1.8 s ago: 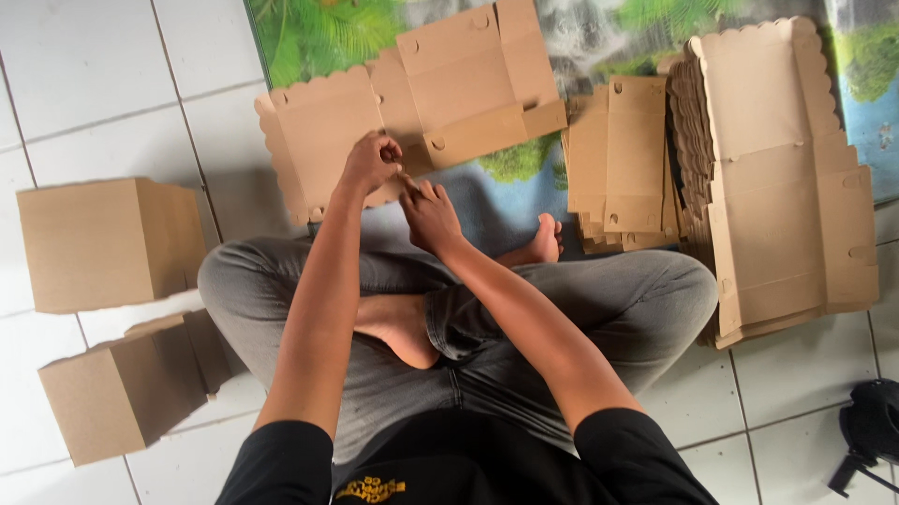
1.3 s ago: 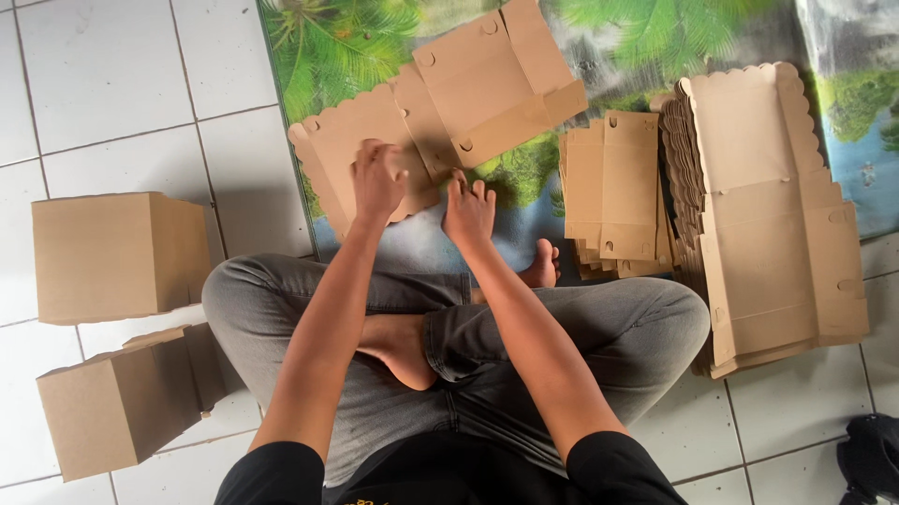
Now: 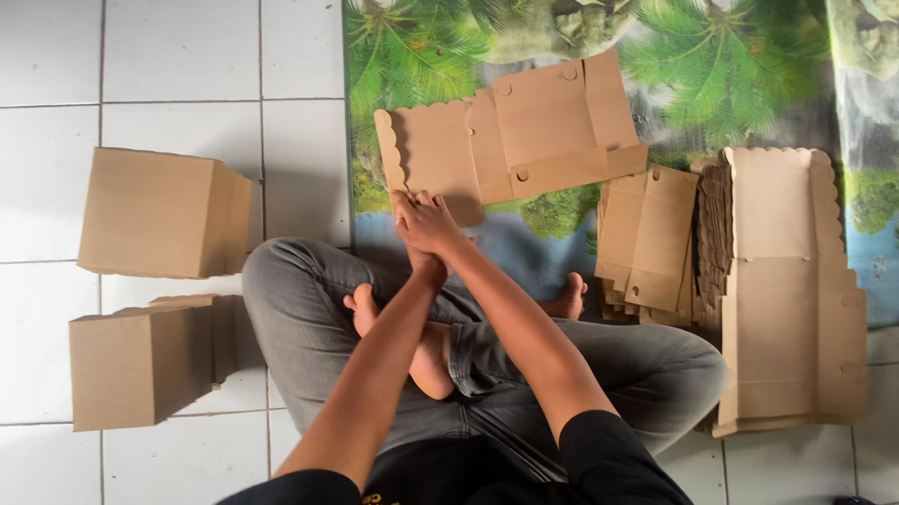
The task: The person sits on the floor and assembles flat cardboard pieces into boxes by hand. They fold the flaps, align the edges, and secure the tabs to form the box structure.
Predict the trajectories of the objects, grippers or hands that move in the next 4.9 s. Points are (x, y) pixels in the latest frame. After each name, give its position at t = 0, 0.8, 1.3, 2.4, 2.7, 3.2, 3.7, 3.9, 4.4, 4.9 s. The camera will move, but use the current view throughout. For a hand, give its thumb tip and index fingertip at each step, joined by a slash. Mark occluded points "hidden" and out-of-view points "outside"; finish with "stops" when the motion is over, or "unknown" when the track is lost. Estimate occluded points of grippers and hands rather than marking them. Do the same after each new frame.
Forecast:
right hand: (400, 220)/(399, 209) (373, 149)/(376, 142) (384, 215)/(389, 205) (395, 236)/(398, 232) (381, 199)/(384, 197) (389, 205)/(388, 202) (378, 173)/(379, 171) (380, 189)/(380, 189) (400, 243)/(400, 240) (396, 221)/(395, 219)

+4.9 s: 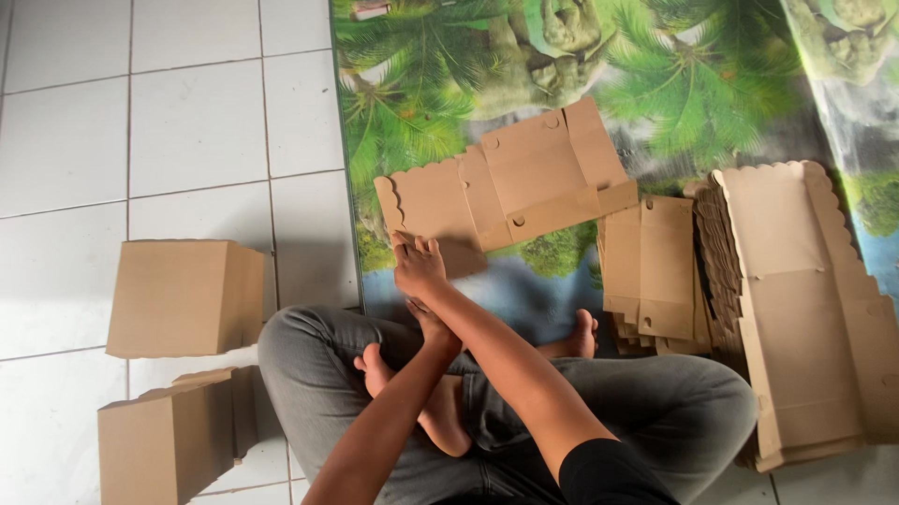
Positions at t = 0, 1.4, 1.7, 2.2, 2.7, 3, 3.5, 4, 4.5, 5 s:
scalloped brown cardboard box blank: (504, 185) (512, 189) (498, 191) (424, 195) (427, 188) stops
left hand: (464, 331)/(446, 290) (482, 326)/(439, 274) (481, 293)/(439, 258) (494, 278)/(459, 253) (471, 293)/(459, 258) (454, 284)/(450, 260) (462, 257)/(455, 239) (464, 266)/(454, 239) stops
right hand: (403, 262)/(402, 260) (631, 219)/(653, 196) (624, 212)/(634, 202) (483, 303)/(484, 280) (539, 252)/(553, 230) (516, 265)/(529, 240) (482, 282)/(485, 270) (485, 317)/(482, 309) (490, 313)/(482, 311) (485, 288)/(476, 282)

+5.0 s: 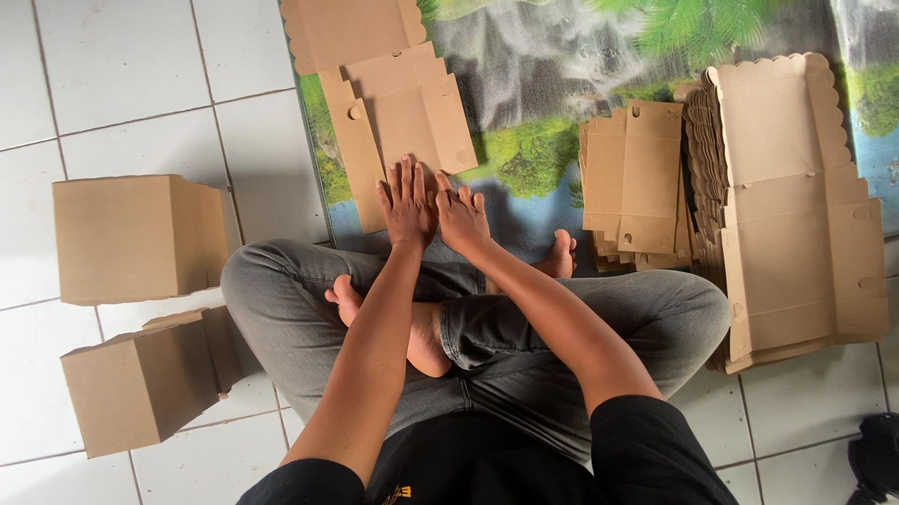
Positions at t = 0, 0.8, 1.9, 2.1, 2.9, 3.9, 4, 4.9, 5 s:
scalloped brown cardboard box blank: (384, 97) (382, 95) (382, 112) stops
left hand: (430, 193)/(416, 163) (430, 195)/(417, 165) (445, 218)/(425, 164) (443, 221)/(436, 171) (449, 214)/(433, 178) (453, 217)/(430, 174) stops
right hand: (455, 214)/(444, 208) (452, 222)/(444, 215) (444, 212)/(440, 185) (444, 218)/(437, 196) (447, 215)/(445, 180) (462, 227)/(452, 219) (462, 237)/(454, 231) (434, 151)/(432, 134) (434, 156)/(430, 141)

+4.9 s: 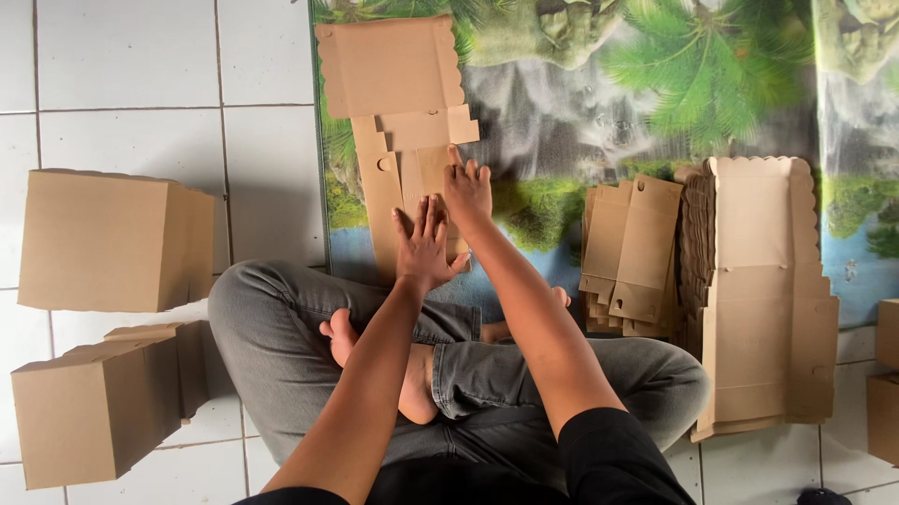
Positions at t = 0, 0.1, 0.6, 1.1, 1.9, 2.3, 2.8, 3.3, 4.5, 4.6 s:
scalloped brown cardboard box blank: (406, 146) (408, 148) (410, 158) (405, 153) (405, 154) (408, 156) (409, 157) (407, 155) (416, 163) (422, 164)
left hand: (468, 256)/(444, 214) (467, 258)/(444, 218) (467, 270)/(446, 222) (464, 271)/(450, 225) (466, 272)/(446, 225) (469, 265)/(443, 218) (462, 270)/(448, 215) (464, 266)/(452, 215) (457, 213)/(441, 175) (456, 219)/(446, 178)
right hand: (450, 192)/(451, 175) (450, 198)/(449, 182) (478, 283)/(472, 275) (461, 259)/(456, 219) (424, 197)/(420, 184) (459, 210)/(448, 191) (471, 280)/(467, 269) (460, 266)/(462, 230) (495, 223)/(491, 213) (496, 211)/(494, 198)

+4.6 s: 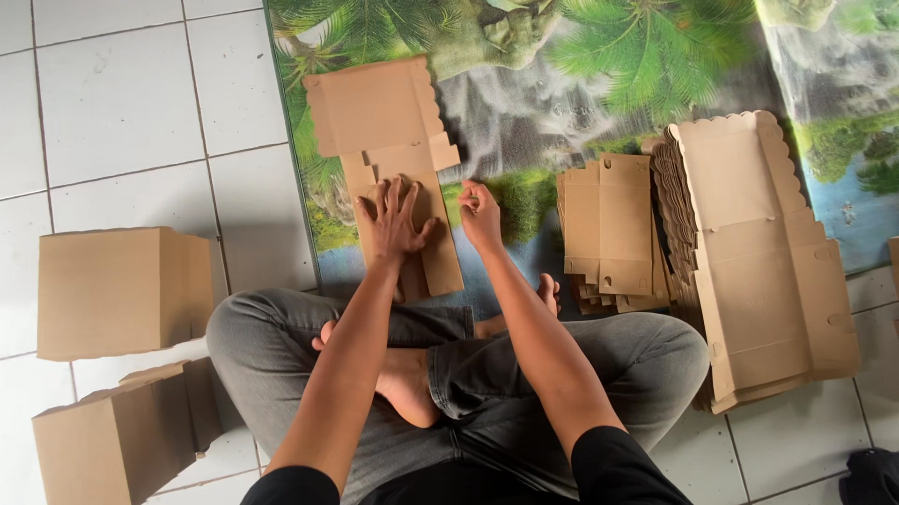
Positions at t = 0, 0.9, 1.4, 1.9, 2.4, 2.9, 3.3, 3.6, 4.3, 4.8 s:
right hand: (466, 209)/(461, 197) (441, 205)/(438, 198) (430, 194)/(436, 171) (440, 227)/(439, 201) (439, 199)/(437, 177) (434, 189)/(434, 178) (441, 227)/(440, 203) (442, 205)/(438, 188) (446, 199)/(439, 191) (464, 258)/(459, 251)

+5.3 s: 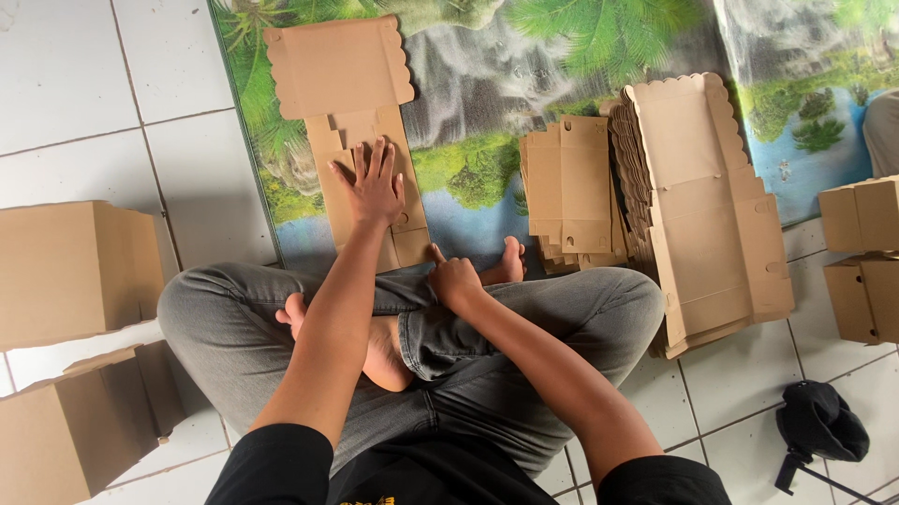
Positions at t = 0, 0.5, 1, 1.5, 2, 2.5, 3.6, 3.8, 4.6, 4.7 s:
scalloped brown cardboard box blank: (358, 144) (360, 141) (360, 121) (354, 126) (353, 118) (354, 111) (354, 105) (355, 104) (339, 133) (339, 134)
left hand: (398, 180)/(391, 149) (397, 174)/(391, 145) (327, 194)/(348, 168) (343, 218)/(373, 198) (340, 248)/(326, 199) (362, 250)/(332, 186) (333, 190)/(314, 184) (329, 192)/(319, 193) (296, 216)/(294, 219) (306, 217)/(291, 208)
right hand: (444, 280)/(440, 272) (429, 256)/(412, 254) (417, 239)/(412, 241) (415, 226)/(395, 213) (442, 213)/(434, 185) (423, 219)/(428, 184) (436, 184)/(444, 183) (438, 185)/(445, 186) (421, 209)/(422, 199) (417, 210)/(419, 201)

